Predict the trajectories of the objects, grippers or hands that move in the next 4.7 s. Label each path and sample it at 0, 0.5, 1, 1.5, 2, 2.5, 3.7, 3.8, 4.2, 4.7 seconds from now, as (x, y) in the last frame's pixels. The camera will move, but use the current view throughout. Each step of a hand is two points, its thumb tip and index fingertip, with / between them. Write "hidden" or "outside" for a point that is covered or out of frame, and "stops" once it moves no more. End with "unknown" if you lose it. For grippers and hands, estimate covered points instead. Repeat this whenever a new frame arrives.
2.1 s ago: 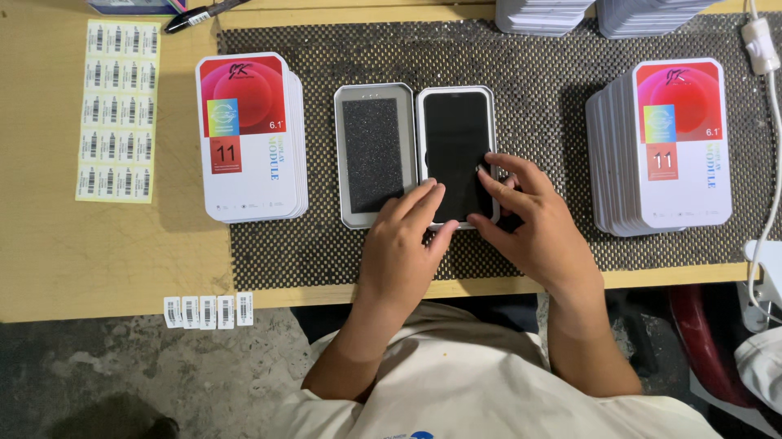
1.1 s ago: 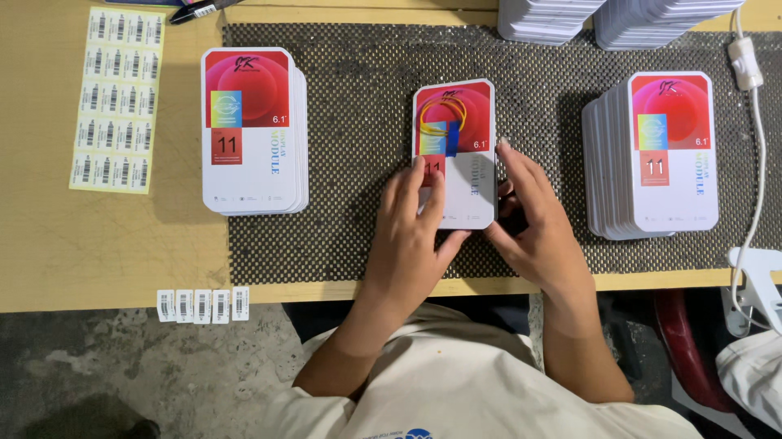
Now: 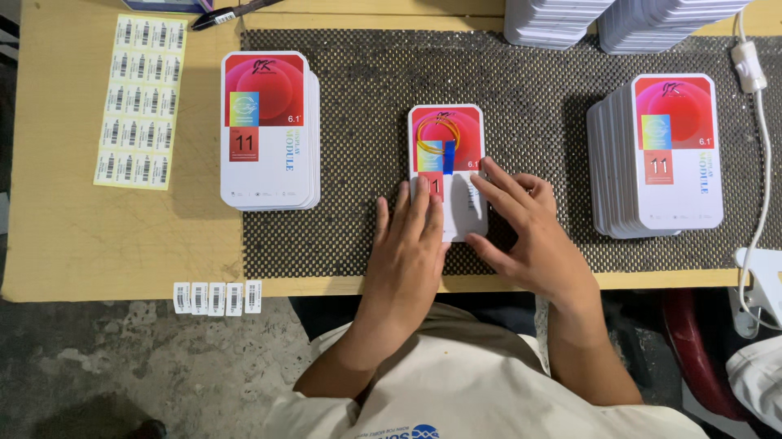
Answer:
red and white display box with rubber bands taped on: (447, 171) (441, 177) (442, 177) (440, 176) (442, 175) (439, 174) (417, 149) (412, 121) (356, 21) outside
white barcode sticker: (253, 296) (253, 296) (247, 299) (447, 184) (448, 184) (444, 188) (417, 163) (412, 136) (355, 29) outside
left hand: (446, 240)/(441, 196) (466, 264)/(454, 223) (464, 264)/(453, 222) (452, 257)/(420, 204) (475, 257)/(426, 184) (469, 252)/(431, 181) (445, 229)/(398, 162) (440, 227)/(388, 161) (441, 226)/(384, 162) (443, 231)/(407, 166)
right hand: (466, 240)/(469, 179) (288, 390)/(256, 320) (280, 356)/(251, 307) (449, 191)/(447, 166) (446, 192)/(460, 160) (454, 201)/(478, 135) (442, 189)/(453, 112) (441, 164)/(452, 86) (375, 43)/outside (357, 64)/outside

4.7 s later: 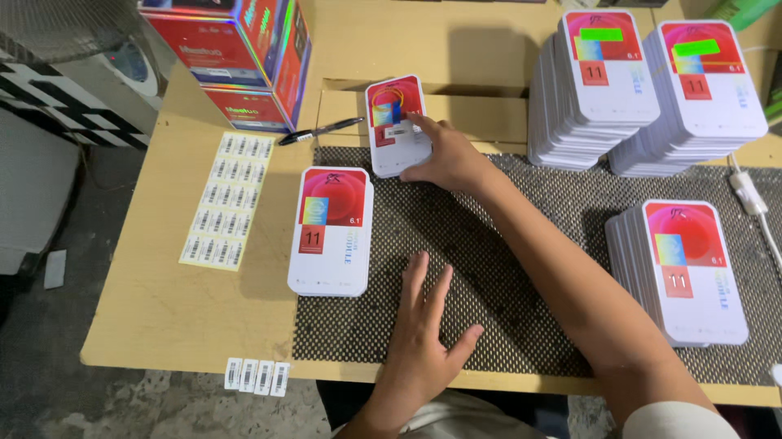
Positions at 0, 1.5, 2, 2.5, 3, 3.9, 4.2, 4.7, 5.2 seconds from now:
red and white display box: (330, 230) (396, 241) (493, 284) (494, 280) (497, 281) (463, 274) (460, 274) (456, 279) (456, 279)
white barcode sticker: (398, 130) (371, 96) stops
left hand: (480, 327)/(450, 268) (464, 326)/(469, 320) (520, 351)/(489, 278) (530, 348)/(510, 292) (536, 342)/(518, 290) (402, 310)/(403, 263) (427, 306)/(412, 268) (450, 325)/(431, 284) (505, 340)/(478, 282)
right hand: (406, 178)/(408, 114) (417, 236)/(412, 238) (506, 284)/(496, 267) (516, 297)/(528, 261) (527, 309)/(538, 269) (529, 295)/(529, 254) (512, 269)/(517, 235) (509, 250)/(512, 232) (524, 250)/(515, 229)

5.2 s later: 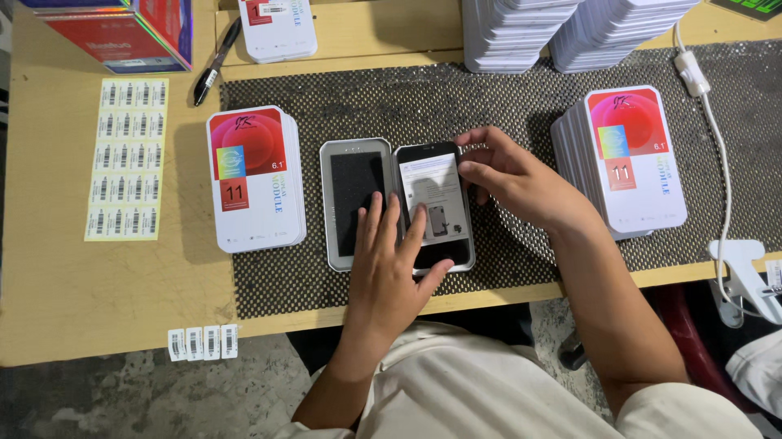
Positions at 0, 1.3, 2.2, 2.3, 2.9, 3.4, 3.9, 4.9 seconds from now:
black phone screen with blue back: (434, 205) (491, 198) (452, 208) (453, 206) (440, 162) (421, 163) (420, 169) (457, 187)
left hand: (456, 262)/(423, 208) (468, 298)/(436, 219) (448, 279)/(443, 247) (454, 278)/(447, 252) (446, 249)/(442, 236) (438, 239)/(428, 243) (437, 240)/(431, 238) (441, 262)/(441, 239)
right hand: (468, 167)/(457, 146) (529, 179)/(541, 122) (472, 138)/(474, 132) (468, 133)/(474, 132) (415, 364)/(424, 368) (394, 385)/(392, 390) (487, 399)/(477, 393) (547, 210)/(550, 203)

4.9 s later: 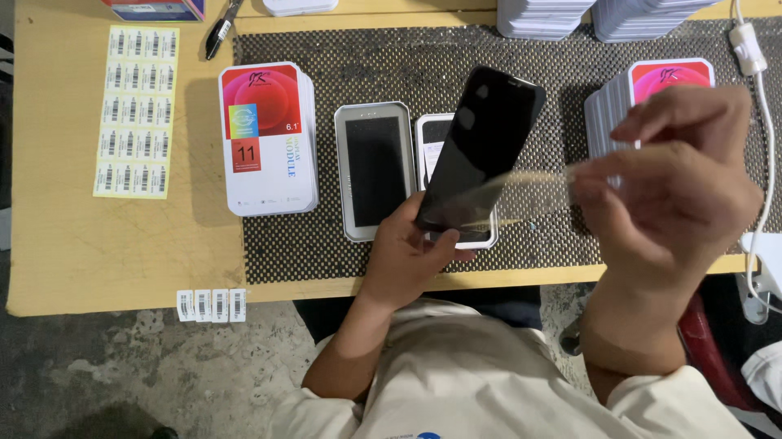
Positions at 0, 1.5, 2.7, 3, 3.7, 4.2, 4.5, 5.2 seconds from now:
black phone screen with blue back: (480, 152) (471, 149) (480, 156) (476, 145) (480, 169) (487, 174) (509, 164) (505, 157)
left hand: (457, 232)/(458, 208) (454, 238)/(452, 204) (463, 234)/(450, 206) (470, 231)/(435, 151) (453, 196)/(463, 152) (462, 202)/(464, 152) (475, 203)/(432, 148) (442, 195)/(425, 156)
right hand: (585, 175)/(589, 168) (502, 205)/(495, 213) (479, 226)/(478, 214) (465, 218)/(472, 192) (484, 192)/(489, 144) (492, 194)/(502, 166) (507, 188)/(523, 164) (499, 176)/(520, 142)

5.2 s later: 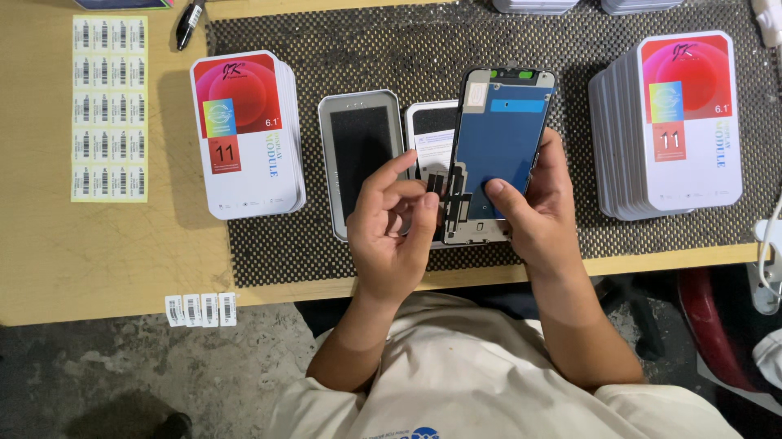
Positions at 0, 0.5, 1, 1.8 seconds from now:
left hand: (431, 199)/(412, 157) (453, 205)/(419, 154) (443, 206)/(427, 160) (454, 206)/(423, 161)
right hand: (493, 176)/(515, 137) (486, 183)/(519, 129) (476, 192)/(520, 127) (477, 196)/(513, 137)

